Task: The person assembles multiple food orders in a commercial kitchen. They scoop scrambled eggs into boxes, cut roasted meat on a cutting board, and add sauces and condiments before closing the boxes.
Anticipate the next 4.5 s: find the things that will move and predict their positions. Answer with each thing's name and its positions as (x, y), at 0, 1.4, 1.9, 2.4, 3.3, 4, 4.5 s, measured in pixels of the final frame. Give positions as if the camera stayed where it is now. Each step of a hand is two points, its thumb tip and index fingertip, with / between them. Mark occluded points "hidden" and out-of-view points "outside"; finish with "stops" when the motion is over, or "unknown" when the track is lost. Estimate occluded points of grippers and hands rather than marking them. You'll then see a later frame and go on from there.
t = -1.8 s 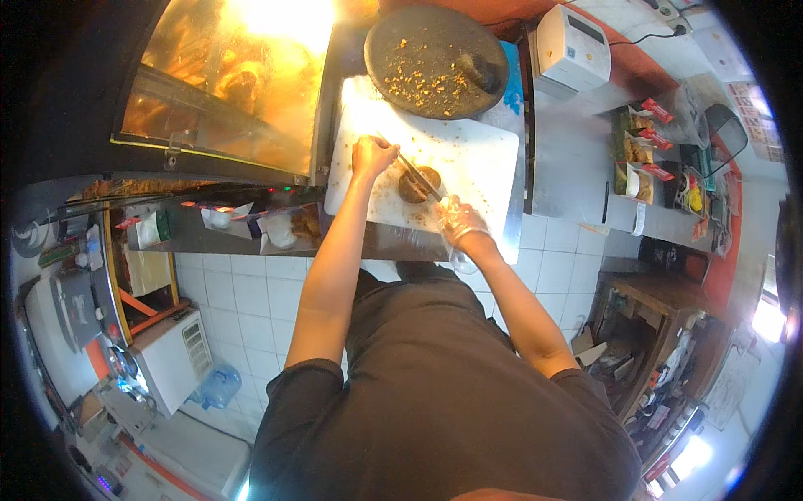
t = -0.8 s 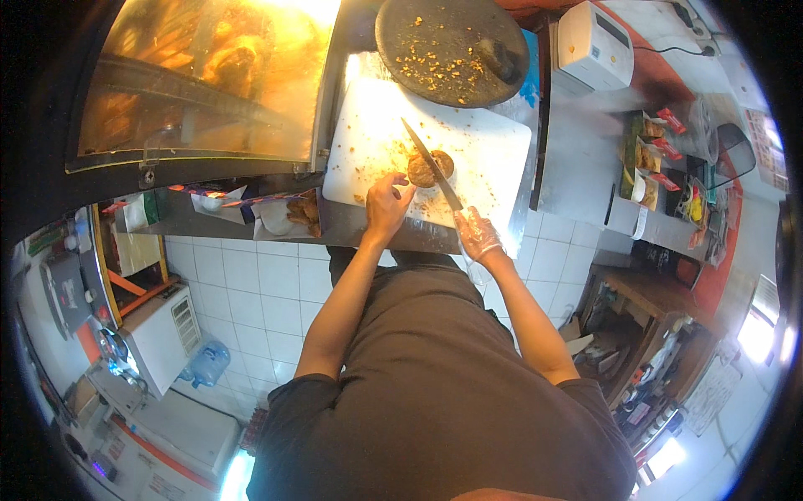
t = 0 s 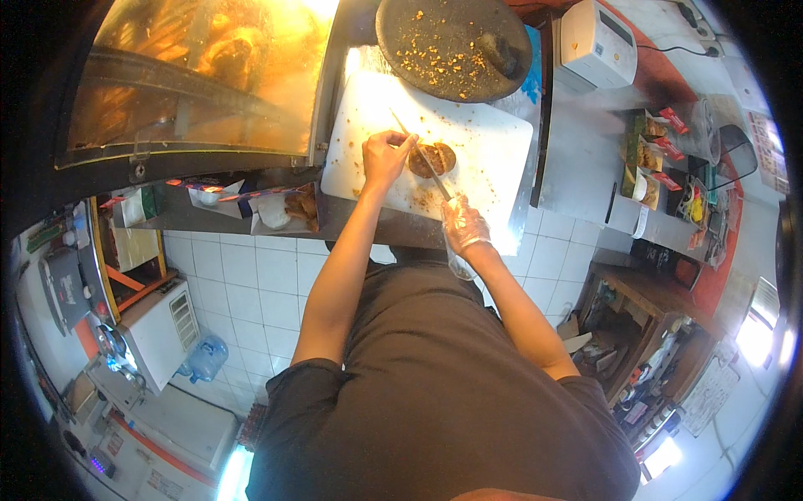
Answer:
long kitchen knife: (432, 170) (470, 174) (486, 178) (476, 182) (486, 200) (451, 166) (439, 152)
piece of roasted meat: (432, 159) (427, 154) (426, 154) (426, 155) (425, 154) (415, 157) (415, 157)
left hand: (415, 137)/(405, 139) (405, 155)/(401, 135) (406, 157)/(402, 142) (406, 156)/(401, 141) (429, 166)/(418, 132) (414, 121)/(400, 122) (408, 111)/(396, 110)
right hand: (445, 206)/(457, 202) (469, 222)/(473, 220) (489, 229)/(492, 219) (485, 243)/(488, 237) (502, 250)/(499, 245) (465, 204)/(481, 194) (454, 193)/(466, 183)

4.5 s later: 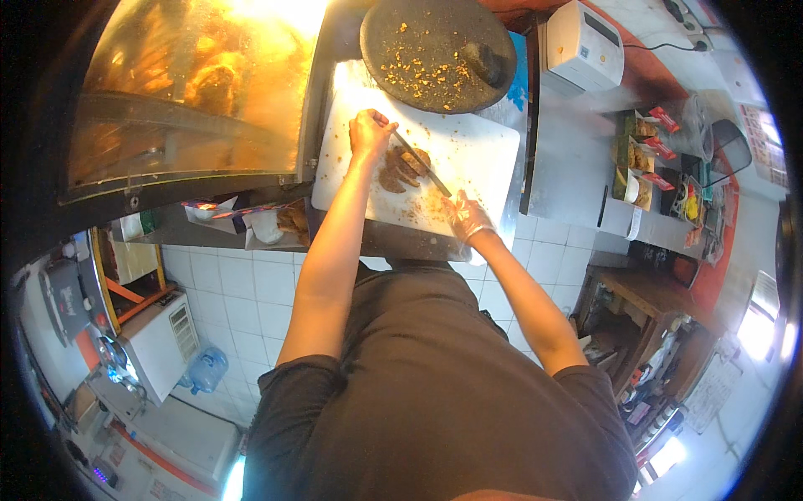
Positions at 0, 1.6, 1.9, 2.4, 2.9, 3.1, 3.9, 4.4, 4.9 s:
long kitchen knife: (423, 165) (348, 200) (348, 200) (348, 200) (348, 200) (348, 200) (348, 200) hidden hidden
piece of roasted meat: (404, 168) (340, 226) (221, 209) (217, 214) stops
left hand: (396, 123)/(383, 123) (228, 307)/(223, 293) (223, 300)/(219, 285) (213, 308)/(201, 284) (167, 254)/(159, 252) (156, 246)/(142, 244) (189, 240)/(183, 222) (252, 294)/(252, 283) (262, 329)/(274, 323)
right hand: (444, 204)/(456, 193) (338, 219)/(335, 210) (220, 211)/(218, 193) (211, 252)/(219, 243) (167, 263)/(170, 246) (171, 292)/(163, 268) (230, 277)/(228, 256) (230, 317)/(231, 311) (178, 342)/(194, 335)

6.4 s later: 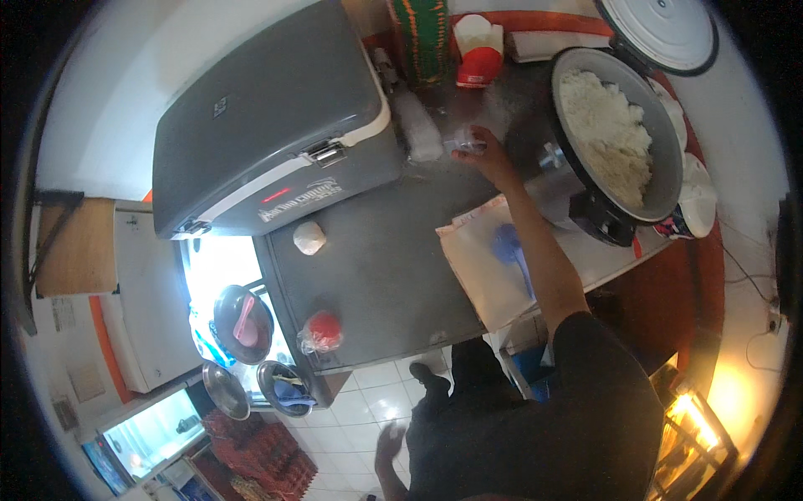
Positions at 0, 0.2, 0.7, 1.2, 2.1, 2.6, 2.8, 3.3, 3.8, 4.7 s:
stack of clear plastic containers: (465, 142) (473, 209) (594, 177) hidden hidden hidden hidden hidden hidden hidden
small clear plastic container: hidden hidden (441, 211) (485, 311) (527, 428) (563, 427) (563, 420) (564, 484) (577, 489) (577, 489)
left hand: (405, 426)/(397, 419) (411, 330)/(397, 302) (461, 222)/(441, 183) (468, 178)/(460, 161) (539, 403)/(537, 412) (571, 426)/(574, 417) (571, 420)/(571, 411) (567, 481)/(574, 479) (622, 495)/(631, 479) (615, 494)/(628, 476)
right hand: (453, 160)/(468, 127) (457, 217)/(465, 174) (484, 243)/(501, 195) (511, 299)/(527, 265) (515, 446)/(551, 431) (558, 495)/(575, 491) (548, 500)/(566, 495) outside/(581, 499) (549, 489)/(567, 491) outside

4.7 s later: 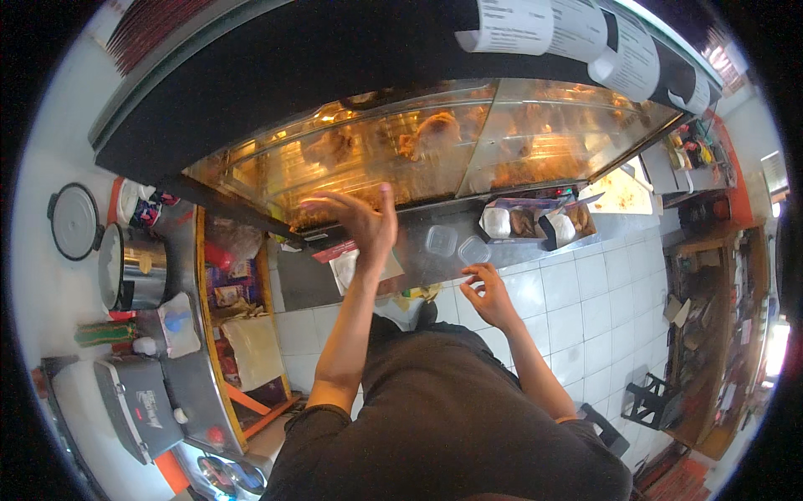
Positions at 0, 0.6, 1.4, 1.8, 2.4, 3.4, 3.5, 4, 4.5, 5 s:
red and white takeout box: (348, 266) (348, 266) (375, 256) (321, 271) (297, 273) stops
sliding glass door panel: (351, 157) (502, 149) stops
stainless steel food pan: hidden hidden (377, 162) (344, 182) (341, 268) (289, 282) (289, 282) (289, 282) (289, 282) (299, 274)
stainless steel pan lid: hidden hidden (414, 137) (401, 157) (382, 266) (353, 258) (344, 228) (347, 175) stops
metal ladle: hidden hidden hidden hidden hidden hidden hidden (377, 256) (377, 252) (381, 274)
left hand: (388, 188)/(320, 191) (381, 308)/(376, 287) (350, 285)/(343, 278) (302, 295)/(296, 287) (363, 300)/(365, 292) (342, 293)/(339, 276) (332, 266)/(328, 249) (359, 295)/(356, 284) (375, 304)/(365, 287) (377, 301)/(365, 284)
right hand: (462, 286)/(463, 270) (388, 208)/(398, 172) (441, 149)/(439, 150) (434, 179)/(431, 175) (421, 289)/(418, 283) (395, 288)/(399, 279) (391, 254)/(392, 245) (382, 266)/(386, 256) (397, 264)/(392, 251) (398, 284)/(394, 281)

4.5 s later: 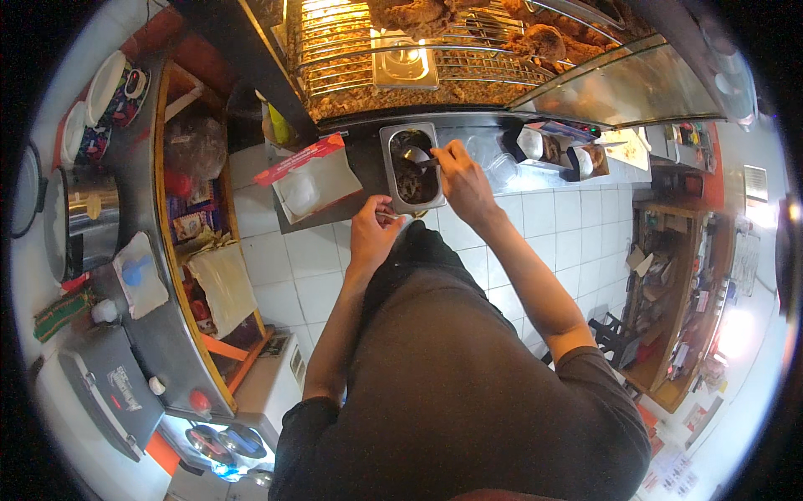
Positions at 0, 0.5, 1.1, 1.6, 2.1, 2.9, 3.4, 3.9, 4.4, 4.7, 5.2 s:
metal ladle: (418, 157) (416, 184) (423, 182) (417, 185) (418, 185) (418, 186) (417, 187) (432, 187) (450, 165) (495, 152) (490, 153)
portion of shredded meat: hidden hidden hidden hidden hidden hidden hidden (415, 177) (430, 165) (474, 144) (477, 153)
left hand: (403, 219)/(390, 199) (405, 216)/(390, 195) (404, 218)/(389, 195) (402, 217)/(389, 195) (404, 216)/(390, 195) (405, 216)/(392, 196) (405, 217)/(391, 195) (405, 217)/(387, 193) (393, 229)/(368, 196) (385, 232)/(362, 199) (372, 240)/(350, 207)
right hand: (442, 173)/(435, 157) (437, 197)/(430, 193) (441, 189)/(437, 182) (436, 192)/(431, 188) (444, 185)/(438, 183) (438, 190)/(434, 188) (444, 196)/(438, 194) (471, 189)/(465, 185) (491, 179)/(485, 175) (525, 173)/(522, 167) (517, 162)/(513, 158)

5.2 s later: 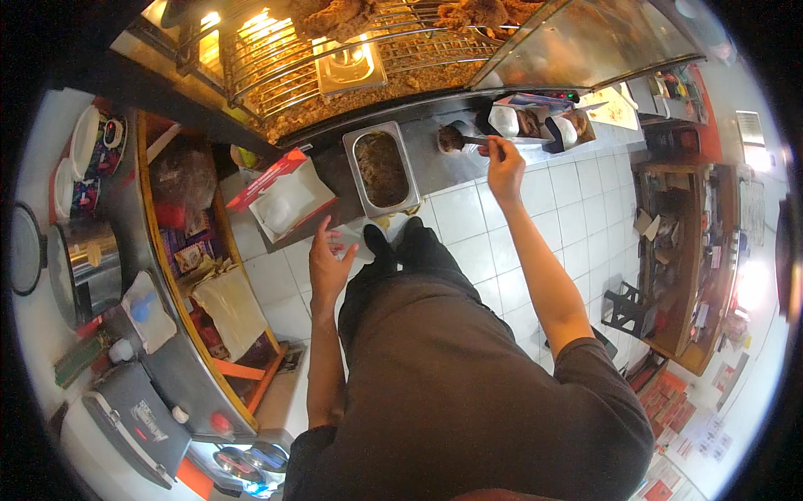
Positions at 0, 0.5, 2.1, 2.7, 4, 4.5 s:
stainless steel food pan: (381, 169) (381, 169) (381, 169) (381, 169) (382, 170) (397, 80)
stainless steel pan lid: (349, 65) (349, 65) (349, 65) (374, 152) (381, 167) (394, 68)
metal ladle: (462, 138) (464, 131) (393, 192) (393, 192) (393, 192) hidden
left hand: (356, 247)/(328, 217) (355, 248)/(330, 217) (317, 105)/(311, 107) (357, 209)/(350, 206) (373, 216)/(369, 206) (368, 115)/(370, 105)
right hand: (492, 142)/(488, 139) (486, 156)/(484, 148) (403, 108)/(401, 110) (416, 190)/(416, 191) (415, 193)/(412, 196) (443, 95)/(435, 100)

